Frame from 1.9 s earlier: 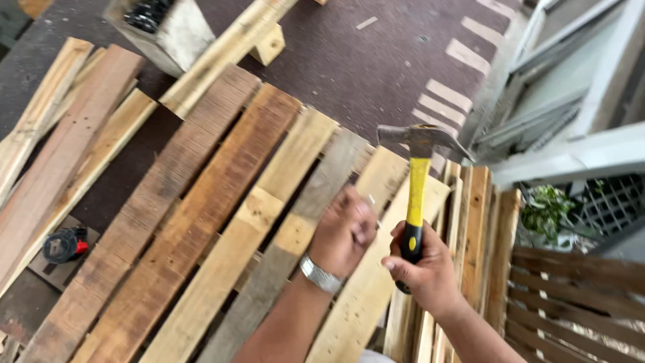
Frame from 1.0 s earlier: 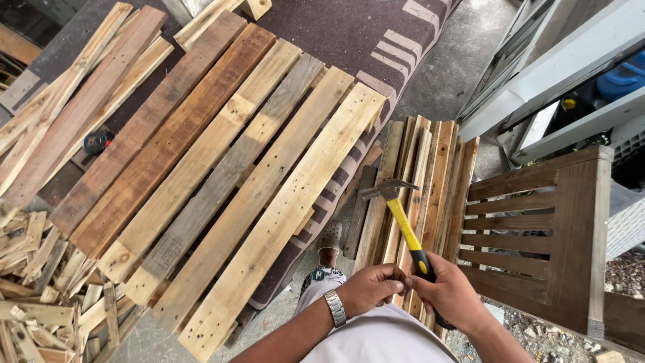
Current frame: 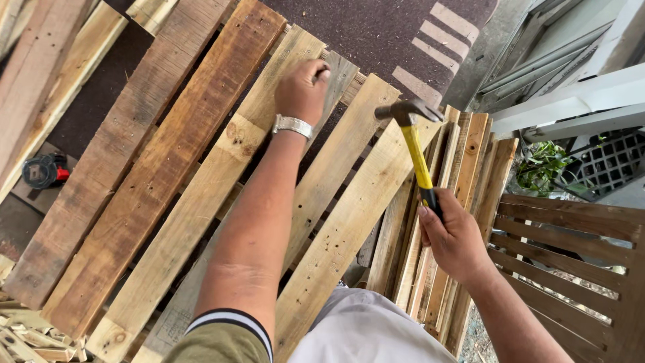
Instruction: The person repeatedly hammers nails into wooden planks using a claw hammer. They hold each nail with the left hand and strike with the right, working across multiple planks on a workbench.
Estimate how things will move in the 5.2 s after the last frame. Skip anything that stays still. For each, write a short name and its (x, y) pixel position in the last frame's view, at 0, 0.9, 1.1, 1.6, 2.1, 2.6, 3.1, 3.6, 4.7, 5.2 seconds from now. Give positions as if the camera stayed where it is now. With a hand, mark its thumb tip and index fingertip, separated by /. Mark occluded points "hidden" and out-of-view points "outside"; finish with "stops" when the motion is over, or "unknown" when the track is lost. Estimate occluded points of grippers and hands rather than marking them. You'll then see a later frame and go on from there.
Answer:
claw hammer with yellow and black handle: (419, 164) (399, 75) (368, 95) (399, 58) (461, 67) (565, 80) (374, 111) (451, 165) (486, 121) (448, 129)
small bunch of nails: (324, 73) (325, 77) (292, 120) (288, 118) (286, 118) (280, 119) (276, 165) (363, 97) (370, 95) (309, 161)
left hand: (328, 69)/(327, 68) (323, 77)/(319, 56) (295, 110)/(298, 108) (291, 115)/(291, 106) (287, 121)/(286, 109) (274, 111)/(274, 104) (269, 157)/(268, 154) (372, 96)/(372, 90) (372, 97)/(371, 94) (311, 154)/(311, 143)
right hand: (423, 206)/(423, 209) (399, 124)/(408, 118) (393, 136)/(400, 137) (429, 135)/(423, 137) (469, 88)/(447, 99) (451, 102)/(438, 96) (390, 156)/(401, 166) (448, 212)/(450, 219) (445, 156)/(446, 162) (458, 168)/(453, 184)

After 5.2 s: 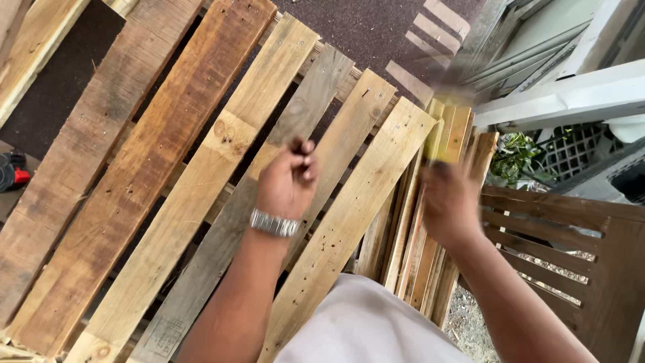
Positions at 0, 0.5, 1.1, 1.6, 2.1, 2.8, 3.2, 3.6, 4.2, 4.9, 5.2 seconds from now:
claw hammer with yellow and black handle: (441, 131) (397, 128) (621, 202) (396, 134) (387, 164) (399, 344) (345, 298) (341, 301) (356, 294) (366, 283) (333, 276)
small bunch of nails: (301, 161) (298, 225) (318, 253) (309, 245) (271, 328) outside outside (254, 269) (281, 243) (280, 238) (241, 239)
left hand: (303, 155)/(303, 143) (295, 224)/(299, 210) (313, 257)/(322, 248) (311, 246)/(319, 237) (275, 326)/(277, 319) outside outside/(243, 359) (264, 266)/(262, 263) (288, 239)/(286, 237) (288, 236)/(285, 235) (247, 243)/(252, 236)
right hand: (451, 170)/(445, 185) (417, 171)/(421, 172) (488, 151)/(484, 130) (431, 163)/(428, 166) (399, 204)/(406, 207) outside (350, 327)/(360, 326) (342, 338)/(352, 346) (355, 340)/(367, 337) (372, 335)/(381, 330) (362, 318)/(370, 319)

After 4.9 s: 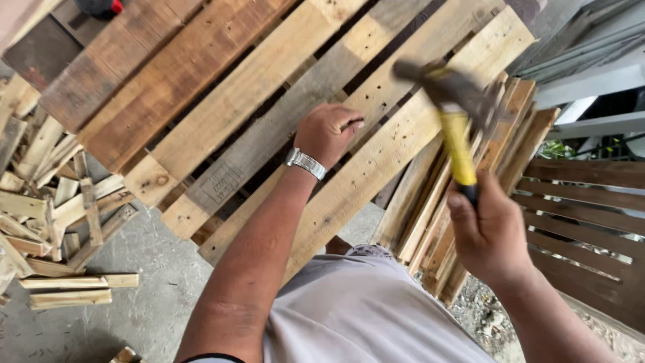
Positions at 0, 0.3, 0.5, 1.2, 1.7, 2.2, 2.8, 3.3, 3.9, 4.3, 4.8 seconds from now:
claw hammer with yellow and black handle: (459, 146) (409, 154) (628, 166) (419, 140) (448, 117) (399, 153) (382, 143) (382, 147) (443, 110) (430, 97) (624, 188)
small bunch of nails: (354, 122) (317, 113) (300, 150) (294, 159) (299, 151) (333, 115) (337, 116) (338, 117) (269, 201) (311, 268) (253, 177)
left hand: (363, 122)/(360, 120) (321, 119)/(328, 113) (298, 148)/(307, 149) (300, 153)/(302, 147) (304, 146)/(308, 145) (334, 115)/(335, 112) (337, 115)/(339, 114) (341, 118)/(341, 116) (276, 210)/(268, 188) (305, 265)/(315, 260) (254, 180)/(258, 176)
right hand: (454, 197)/(458, 201) (433, 197)/(437, 206) (500, 177)/(491, 183) (451, 186)/(451, 180) (461, 175)/(456, 162) (415, 193)/(419, 204) (403, 182)/(408, 184) (411, 183)/(417, 188) (448, 184)/(442, 175) (443, 161)/(442, 164) (448, 172)/(441, 173)

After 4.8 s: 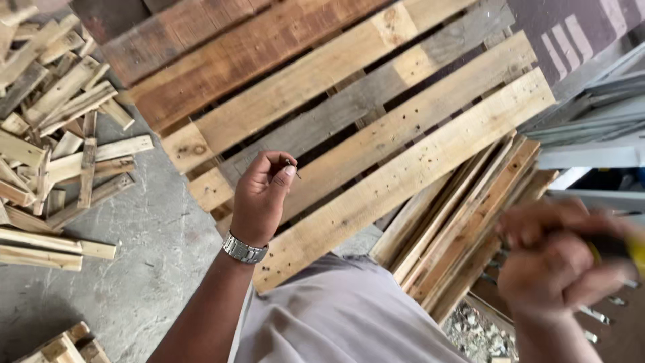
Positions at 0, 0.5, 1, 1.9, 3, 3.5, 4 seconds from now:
claw hammer with yellow and black handle: (625, 249) (417, 168) (475, 139) (470, 119) (435, 160) (414, 178) (467, 110)
small bunch of nails: (291, 167) (320, 96) (376, 96) (372, 101) hidden hidden hidden
left hand: (293, 170)/(296, 167) (322, 93)/(324, 89) (380, 96)/(380, 90) (369, 100)/(374, 97) (348, 96)/(355, 84) (377, 91)/(375, 89) (380, 95)/(379, 94)
right hand: (465, 205)/(457, 205) (433, 202)/(435, 201) (471, 199)/(469, 203) (463, 168)/(458, 177) (448, 198)/(445, 203) (423, 212)/(424, 225) (462, 156)/(462, 161)

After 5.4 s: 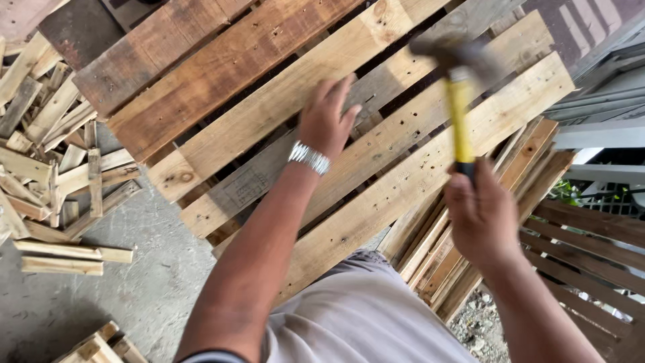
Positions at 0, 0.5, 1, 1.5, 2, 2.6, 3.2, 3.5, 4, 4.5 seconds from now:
claw hammer with yellow and black handle: (461, 119) (483, 100) (609, 135) (591, 214) (395, 142) (358, 150) (349, 149) (303, 162) (256, 214) (246, 227)
left hand: (362, 110)/(351, 82) (317, 161)/(282, 103) (317, 161)/(284, 104) (317, 160)/(284, 105) (303, 171)/(279, 115) (144, 258)/(146, 246) (91, 138)/(100, 126) (112, 0)/outside outside outside
right hand: (458, 176)/(458, 183) (485, 163)/(475, 161) (514, 178)/(493, 179) (447, 179)/(449, 167) (398, 188)/(411, 187) (351, 201)/(365, 197) (330, 191)/(349, 191) (276, 200)/(299, 199) (221, 224)/(231, 236) (219, 235)/(221, 245)

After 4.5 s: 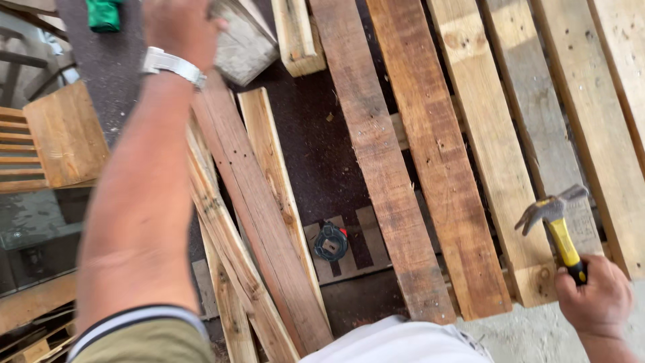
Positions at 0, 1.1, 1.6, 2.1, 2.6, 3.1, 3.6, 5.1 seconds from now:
small wooden box of nails: (234, 38) (314, 158) stops
handful of dark nails: hidden hidden (319, 164) (285, 147) (295, 162) (274, 161) (252, 160) hidden
left hand: (222, 20)/(207, 8) (325, 166)/(323, 157) (323, 158)/(319, 159) (274, 130)/(283, 132) (300, 154)/(308, 163) (306, 162)/(293, 169) (242, 152)/(255, 159) (251, 124)/(246, 122)

